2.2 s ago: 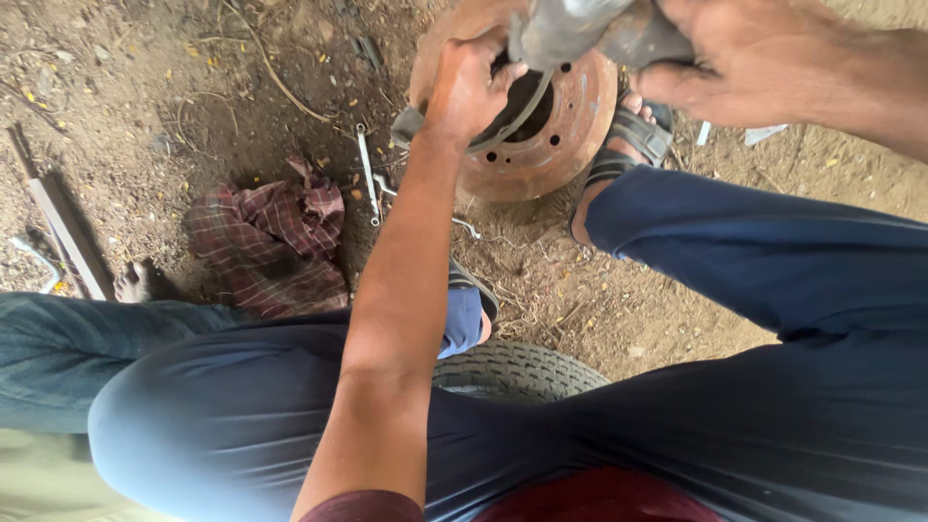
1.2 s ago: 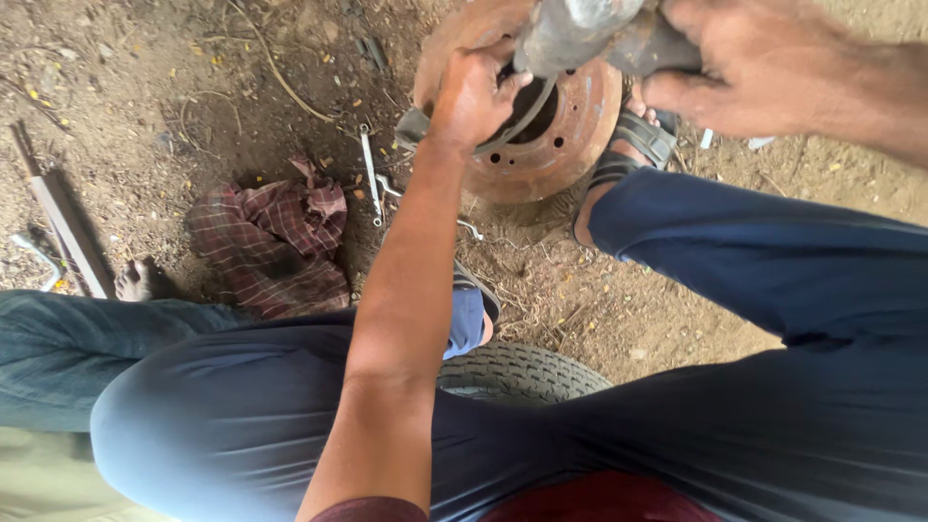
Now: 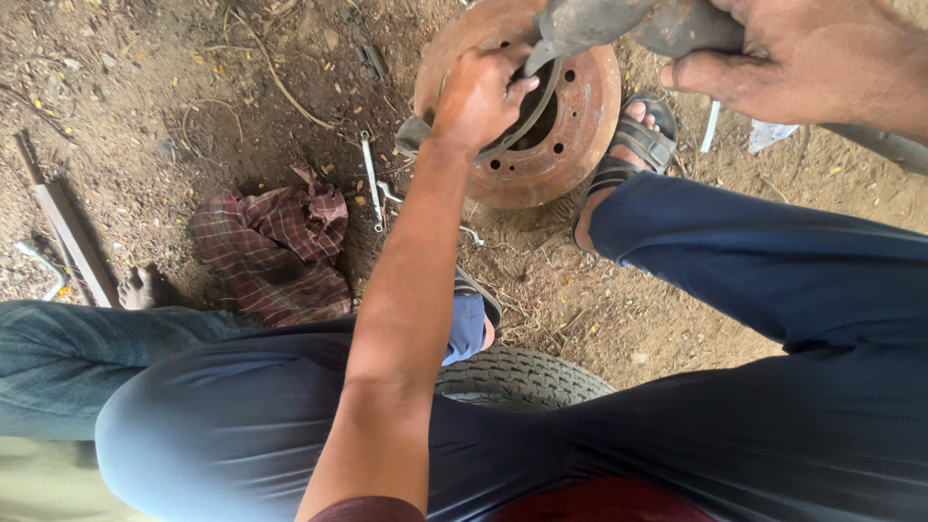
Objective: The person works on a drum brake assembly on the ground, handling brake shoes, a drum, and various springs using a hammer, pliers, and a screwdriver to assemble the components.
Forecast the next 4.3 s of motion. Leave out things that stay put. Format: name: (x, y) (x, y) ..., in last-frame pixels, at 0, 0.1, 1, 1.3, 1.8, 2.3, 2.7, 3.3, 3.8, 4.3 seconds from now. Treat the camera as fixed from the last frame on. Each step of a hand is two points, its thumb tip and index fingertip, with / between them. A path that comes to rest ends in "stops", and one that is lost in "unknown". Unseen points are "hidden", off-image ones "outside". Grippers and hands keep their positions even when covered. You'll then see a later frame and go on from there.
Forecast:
short sledge hammer: (670, 22) (666, 22) (762, 10) (746, 128) (727, 132) (740, 119) (740, 119) (740, 119) (740, 119) (705, 72)
steel punch: (534, 61) (542, 65) (425, 3) (484, 117) (573, 205) (627, 109) (574, 116) (584, 119) (613, 63) (492, 78)
grey curved brake shoe: (515, 128) (516, 126) (521, 116) (521, 116) (521, 116) (535, 86) (534, 80) (525, 91) (539, 96) (529, 94)
silver brake adjuster lever: hidden hidden (506, 97) (506, 97) (506, 97) (515, 84) (511, 81) (506, 77) hidden hidden
left hand: (535, 84)/(536, 58) (536, 81)/(538, 60) (446, 18)/(440, 3) (469, 185)/(464, 161) (534, 246)/(535, 231) (554, 128)/(521, 118) (530, 125)/(512, 112) (544, 128)/(499, 108) (529, 110)/(502, 98) (519, 99)/(513, 76)
right hand: (677, 82)/(705, 46) (679, 86)/(698, 48) (751, 73)/(780, 47) (745, 172)/(760, 172) (718, 147)/(742, 138) (629, 118)/(618, 118) (567, 141)/(579, 122) (577, 137)/(589, 122) (604, 79)/(611, 62) (668, 73)/(682, 57)

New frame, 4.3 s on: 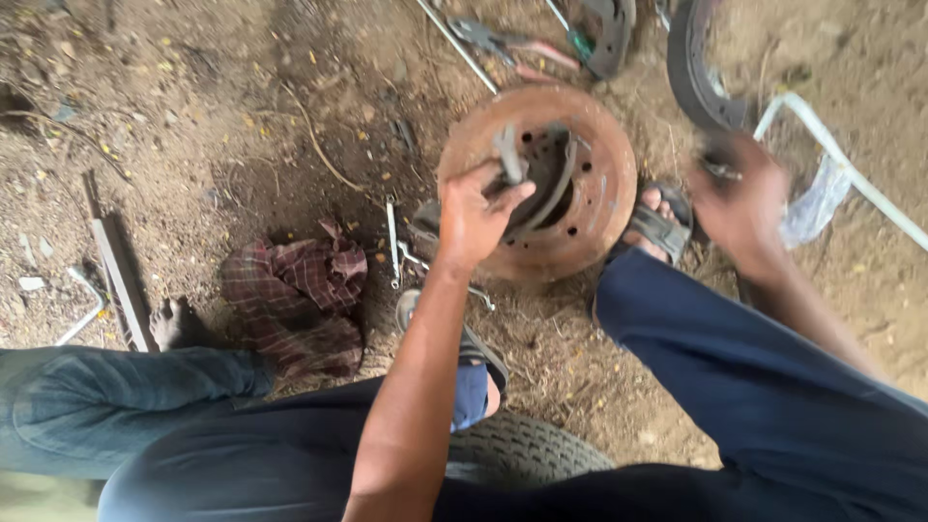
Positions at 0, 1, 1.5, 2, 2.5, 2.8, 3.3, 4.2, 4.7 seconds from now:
short sledge hammer: (725, 171) (747, 228) (760, 226) (904, 95) (831, 155) (676, 170) (692, 141) (673, 127) (669, 156)
steel punch: (510, 160) (506, 151) (523, 151) (510, 142) (501, 134) (512, 137) (510, 134) (504, 131) (534, 144)
grey curved brake shoe: (536, 200) (533, 202) (529, 212) (521, 207) (521, 208) (519, 210) (523, 202) (524, 205) (523, 217)
left hand: (535, 182)/(531, 159) (528, 176)/(523, 157) (533, 176)/(532, 155) (522, 169)/(529, 156) (523, 164)/(523, 148) (526, 164)/(526, 149) (523, 163)/(526, 150) (520, 158)/(523, 144) (539, 172)/(540, 142)
right hand: (691, 159)/(706, 145) (733, 269)/(766, 254) (767, 261)/(778, 264) (832, 166)/(868, 140) (760, 152)/(769, 107) (693, 195)/(671, 118) (708, 192)/(703, 116) (720, 202)/(738, 144) (689, 219)/(700, 147)

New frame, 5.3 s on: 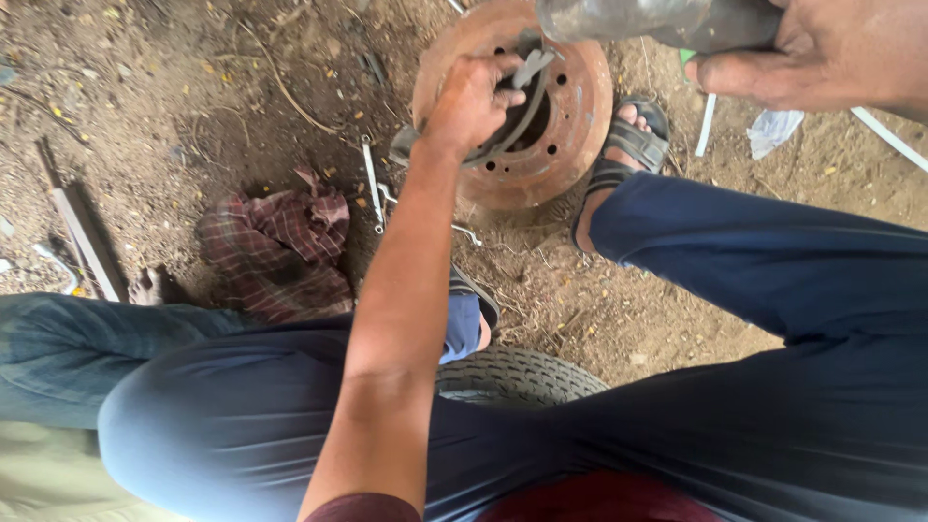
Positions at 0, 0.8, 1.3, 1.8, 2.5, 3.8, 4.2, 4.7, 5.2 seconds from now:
short sledge hammer: (682, 17) (692, 41) (743, 113) (757, 77) stops
steel punch: (528, 70) (495, 68) (577, 122) (611, 51) (639, 24) (606, 30) stops
grey curved brake shoe: (505, 133) (499, 130) (504, 100) (504, 100) (508, 105) (323, 189) (328, 163) (342, 203) (342, 203)
silver brake adjuster lever: hidden hidden hidden hidden hidden hidden hidden (423, 159) (491, 113)
left hand: (521, 98)/(525, 66) (509, 80)/(511, 83) (559, 178)/(550, 155) (612, 107)/(603, 76) (534, 148)/(489, 115) (347, 207)/(321, 218) (360, 159)/(344, 153) (432, 165)/(427, 149) (514, 111)/(511, 82)
right hand: (702, 90)/(711, 39) (705, 83)/(688, 59) (734, 161)/(755, 165) (599, 95)/(586, 87) (636, 53)/(639, 51) (509, 148)/(482, 141) (493, 135)/(475, 126) (504, 148)/(500, 147) (538, 93)/(522, 99)

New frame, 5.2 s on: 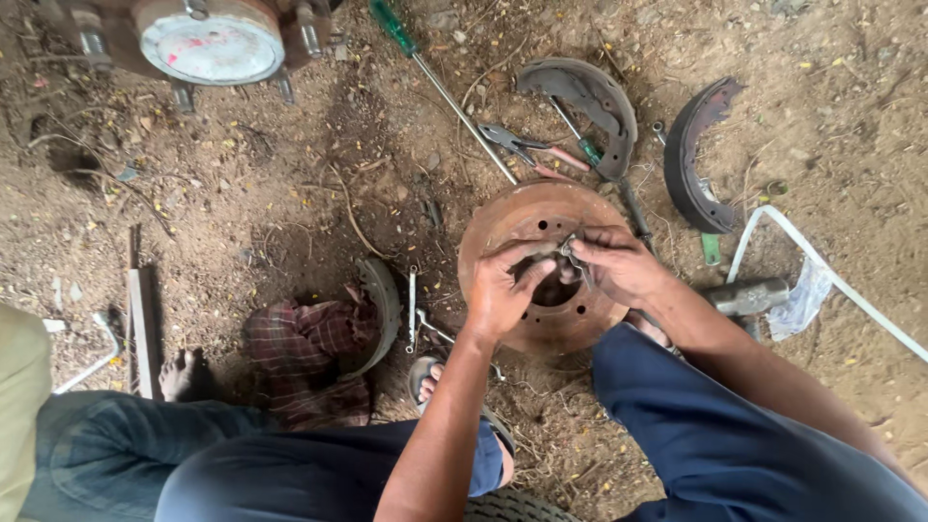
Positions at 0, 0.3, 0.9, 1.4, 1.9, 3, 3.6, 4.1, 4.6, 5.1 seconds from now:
rusty brake drum: (548, 268) (548, 268) (548, 268) (548, 268) (548, 268) (548, 268) (560, 256) (559, 249) (780, 180) (847, 193)
silver brake adjuster lever: (534, 264) (535, 256) (565, 265) (564, 272) (560, 270) (424, 234) (383, 295) (403, 296) (422, 297) (449, 299)
small coiled spring: (570, 252) (582, 250) (583, 254) (584, 267) (576, 263) hidden hidden hidden hidden hidden
left hand: (554, 267)/(554, 243) (553, 257)/(555, 239) (589, 267)/(575, 234) (574, 273)/(574, 255) (574, 272)/(576, 252) (411, 243)/(410, 240) (355, 288)/(355, 290) (384, 295)/(374, 278) (394, 293)/(379, 273) (435, 302)/(424, 302)
right hand: (576, 247)/(561, 248) (590, 239)/(577, 239) (592, 258)/(586, 251) (589, 261)/(581, 249) (585, 258)/(582, 249) (665, 193)/(684, 171) (557, 356)/(547, 285) (553, 346)/(550, 289) (810, 222)/(813, 195) (776, 196)/(788, 180)

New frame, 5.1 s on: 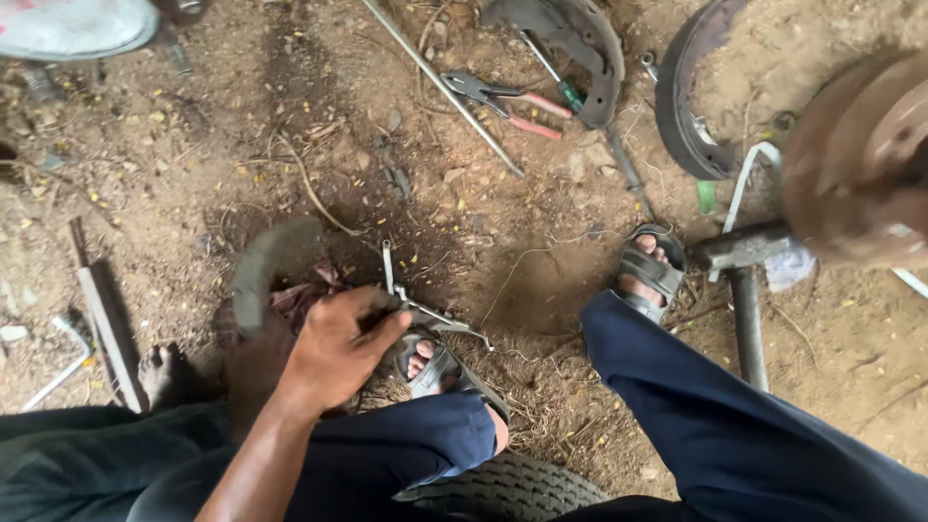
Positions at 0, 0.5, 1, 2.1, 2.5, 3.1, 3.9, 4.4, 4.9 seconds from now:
rusty brake drum: (870, 157) (888, 209) stops
silver brake adjuster lever: (420, 310) (439, 314) (437, 309) (498, 391) (503, 383) (505, 369) (514, 294) (603, 290) (864, 206)
left hand: (404, 318)/(394, 316) (413, 300)/(397, 310) (413, 301)/(415, 296) (459, 388)/(457, 356) (487, 359)/(494, 342) (510, 353)/(492, 338) (493, 294)/(497, 277) (558, 293)/(542, 282) (631, 220)/(615, 214)
right hand: (782, 146)/(795, 126) (526, 249)/(501, 235) (495, 220)/(479, 218) (509, 363)/(474, 323) (524, 343)/(503, 304) (507, 314)/(509, 293) (507, 347)/(499, 278) (586, 292)/(564, 252) (857, 204)/(859, 171)

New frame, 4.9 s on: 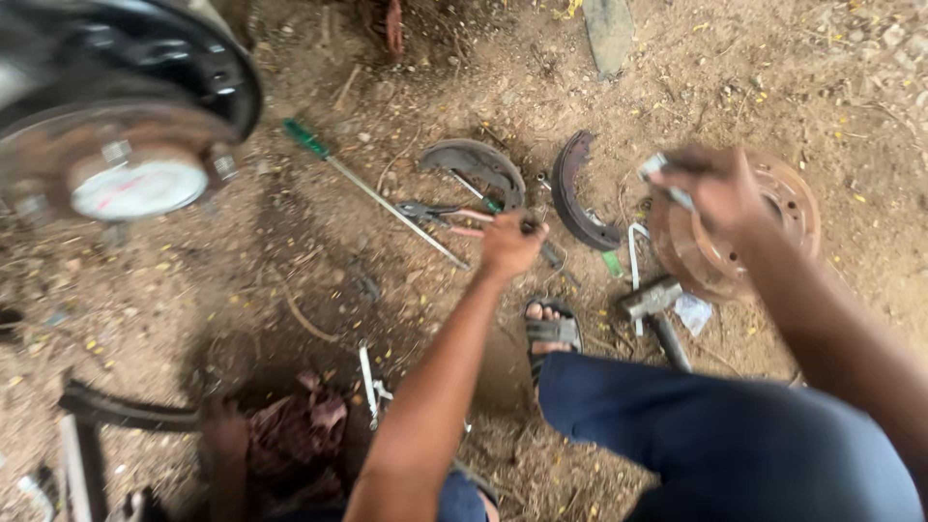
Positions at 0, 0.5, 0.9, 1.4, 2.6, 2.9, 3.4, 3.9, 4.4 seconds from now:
short sledge hammer: (654, 312) (654, 312) (654, 312) (654, 312) (654, 312) (654, 312) (696, 291) (568, 252) (483, 280)
dark rusty brake shoe: (568, 191) (571, 123) (471, 232) (425, 243) (396, 232) (404, 235) (425, 229) (403, 230) (395, 240)
silver brake adjuster lever: (664, 177) (677, 256) (531, 235) (466, 280) (466, 281) (479, 289) (482, 290) (477, 289) hidden
left hand: (546, 229)/(536, 230) (571, 209)/(553, 207) (448, 293)/(436, 297) (443, 314)/(426, 316) (461, 298)/(457, 293) (468, 298)/(464, 300) (467, 298)/(460, 299) (464, 296)/(458, 294) (466, 311)/(460, 297)
right hand: (657, 174)/(657, 159) (672, 257)/(668, 250) (526, 247)/(522, 235) (462, 286)/(464, 264) (463, 278)/(461, 271) (602, 247)/(604, 242) (686, 317)/(722, 318) (584, 298)/(565, 272) (498, 308)/(509, 276)

